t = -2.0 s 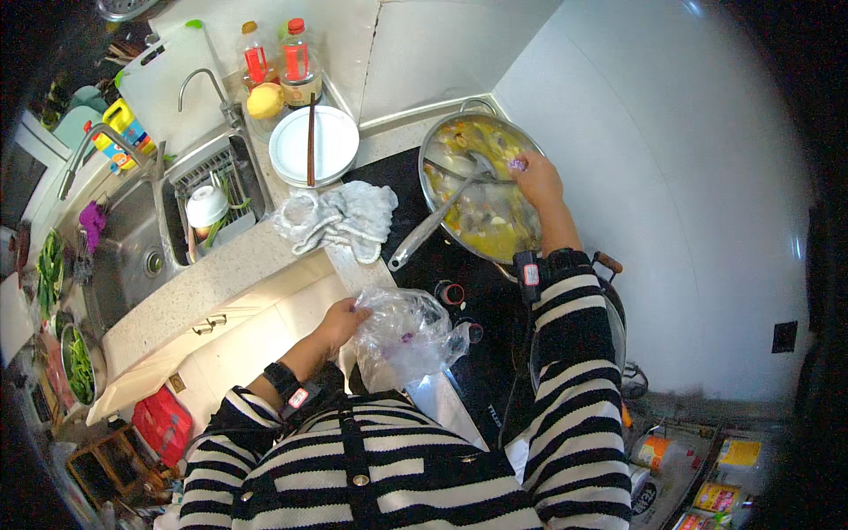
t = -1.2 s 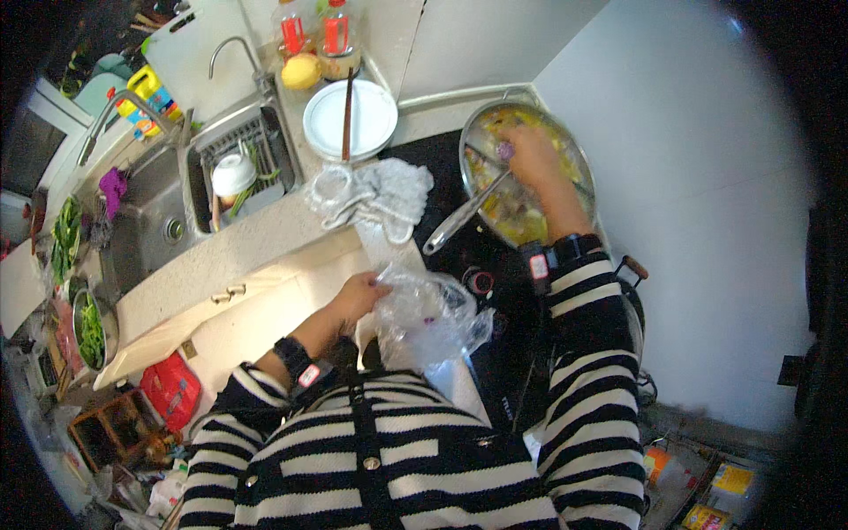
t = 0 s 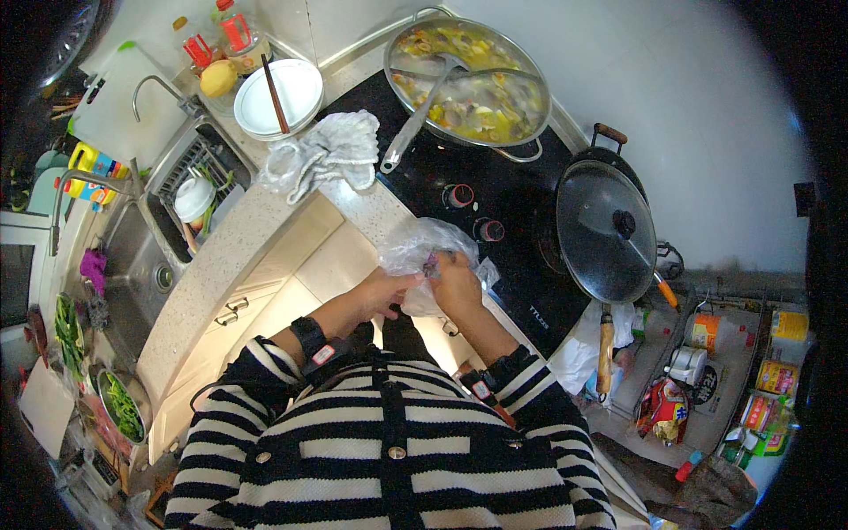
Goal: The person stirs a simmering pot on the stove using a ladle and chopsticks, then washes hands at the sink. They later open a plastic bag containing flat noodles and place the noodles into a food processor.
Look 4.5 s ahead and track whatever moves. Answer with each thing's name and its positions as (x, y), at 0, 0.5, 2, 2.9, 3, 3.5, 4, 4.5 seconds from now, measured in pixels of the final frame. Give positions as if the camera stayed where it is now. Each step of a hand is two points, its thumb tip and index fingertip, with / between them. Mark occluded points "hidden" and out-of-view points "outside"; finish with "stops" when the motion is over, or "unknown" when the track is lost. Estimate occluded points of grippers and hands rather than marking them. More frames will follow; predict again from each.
clear plastic bag: (427, 258) (432, 253) (367, 246) (285, 214) (280, 209) (299, 201) (303, 216) (318, 228)
handful of purple balls: (431, 268) (426, 269) (534, 165) (439, 66) (441, 62) (481, 93) hidden hidden
left hand: (419, 281)/(411, 273) (408, 280)/(410, 269) (325, 253)/(334, 247) (272, 247)/(280, 238) (269, 241)/(278, 233) (281, 224)/(292, 220) (276, 240)/(284, 234) (292, 247)/(299, 238)
right hand: (429, 281)/(441, 261) (422, 283)/(432, 260) (552, 144)/(522, 142) (433, 78)/(439, 57) (434, 74)/(438, 53) (477, 101)/(482, 83) (539, 70)/(542, 71) (529, 100)/(537, 89)

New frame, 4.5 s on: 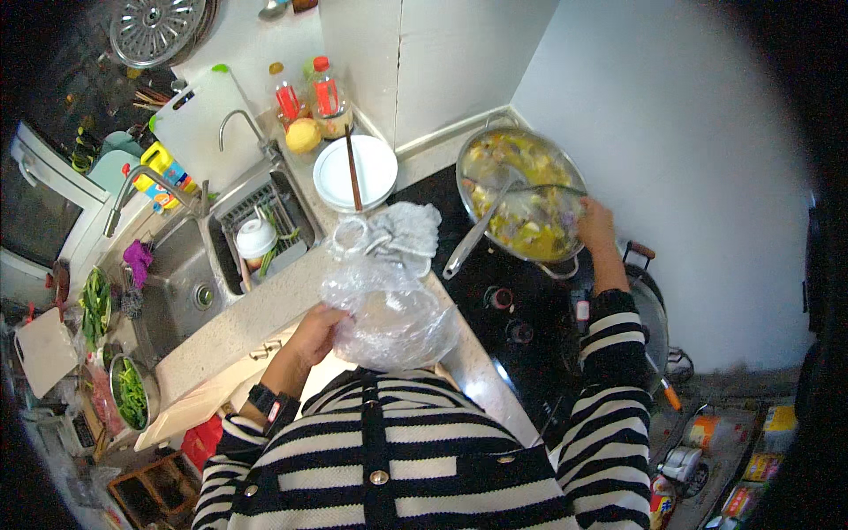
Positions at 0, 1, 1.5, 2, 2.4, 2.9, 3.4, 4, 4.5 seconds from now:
clear plastic bag: (387, 315) (492, 450) (510, 502) (572, 514) (555, 477) (590, 458) (590, 458) hidden hidden
left hand: (346, 315)/(353, 308) (424, 403)/(433, 386) (441, 454)/(449, 441) (541, 472)/(549, 449) (537, 434)/(538, 427) (540, 444)/(531, 440) (377, 428)/(385, 426) (239, 383)/(248, 380) (186, 384)/(193, 379)
right hand: (574, 213)/(583, 203) (574, 424)/(591, 435) (570, 447)/(578, 446) (545, 455)/(548, 449) (559, 485)/(564, 480) (565, 444)/(576, 437) (571, 419)/(586, 412) (371, 336)/(380, 338) (207, 222)/(221, 220)

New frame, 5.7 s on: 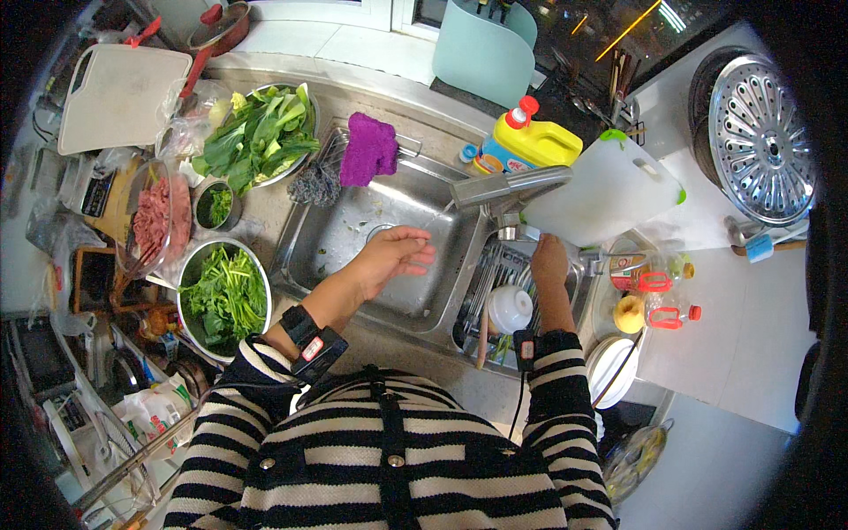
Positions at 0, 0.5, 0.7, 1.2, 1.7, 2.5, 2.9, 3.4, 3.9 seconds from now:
left hand: (420, 241)/(429, 238) (458, 249)/(465, 215) (424, 196)/(419, 175) (421, 179)/(416, 175) (428, 192)/(433, 196) (441, 213)/(441, 219) (429, 253)/(427, 261) (434, 302)/(429, 296) (423, 368)/(407, 310)
right hand: (542, 243)/(543, 238) (463, 189)/(432, 177) (439, 195)/(410, 185) (440, 192)/(414, 187) (425, 211)/(420, 195) (486, 242)/(486, 233) (526, 224)/(527, 225) (449, 299)/(463, 295) (428, 369)/(452, 332)

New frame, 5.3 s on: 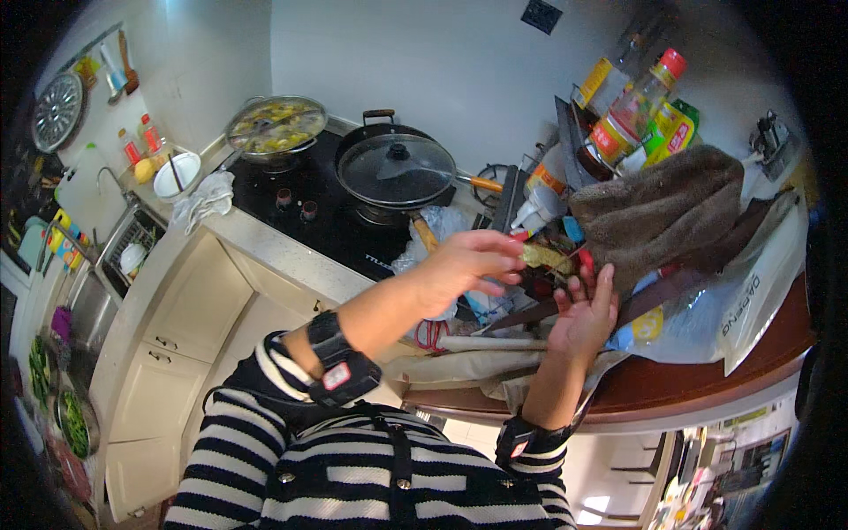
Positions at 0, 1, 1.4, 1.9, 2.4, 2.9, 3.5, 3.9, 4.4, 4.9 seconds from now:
steel ladle: (242, 148) (242, 148) (242, 148) (242, 148) (243, 147) (268, 138) (259, 128) (278, 133) (294, 114) (294, 117)
brown towel: (659, 212) (680, 217) (649, 205) (649, 205) (649, 205) (649, 205) (649, 205) (649, 205) (649, 205) hidden
left hand: (513, 259)/(521, 250) (613, 275)/(616, 242) (491, 286)/(513, 260) (228, 273)/(233, 270) (174, 270)/(177, 270) (174, 253)/(180, 258) (170, 259)/(177, 266) stops
right hand: (611, 269)/(597, 264) (661, 239)/(618, 195) (622, 255)/(600, 212) (329, 197)/(324, 207) (237, 156)/(260, 152) (277, 160)/(288, 151) (272, 146)/(283, 141) (287, 156)/(295, 147) (303, 141)/(313, 133) (304, 127)/(308, 130)

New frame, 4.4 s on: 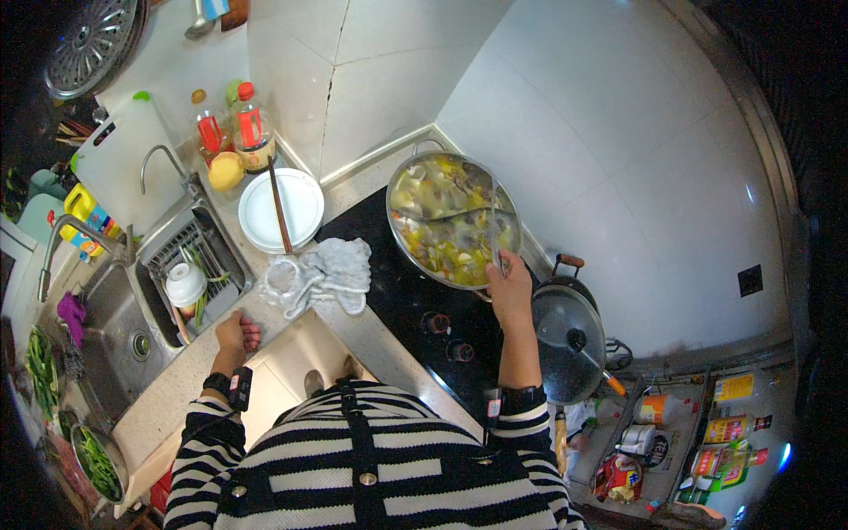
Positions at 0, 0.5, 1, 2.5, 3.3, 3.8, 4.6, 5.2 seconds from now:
steel ladle: (494, 223) (490, 224) (483, 229) (477, 229) (473, 233) (464, 234) (489, 228) (509, 273)
right hand: (491, 268)/(501, 256) (496, 244)/(494, 243) (500, 228)/(490, 236) (505, 237)/(497, 247) (490, 259)/(487, 252) (473, 269)/(476, 262) (489, 268)/(499, 252) (500, 306)/(508, 292)

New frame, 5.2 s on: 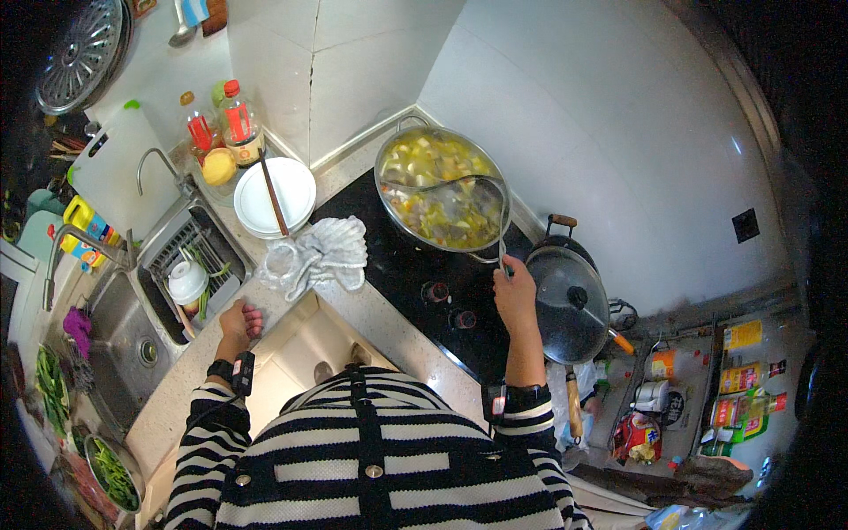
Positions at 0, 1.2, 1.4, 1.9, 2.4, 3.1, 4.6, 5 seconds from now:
steel ladle: (501, 232) (501, 254) (504, 250) (495, 253) (489, 254) (502, 250) (475, 262) (477, 264)
right hand: (496, 267)/(503, 253) (528, 267)/(516, 266) (524, 268)/(516, 260) (514, 270)/(509, 265) (523, 265)/(505, 261) (524, 279)/(518, 267) (502, 321)/(501, 298) (502, 317)/(500, 293)

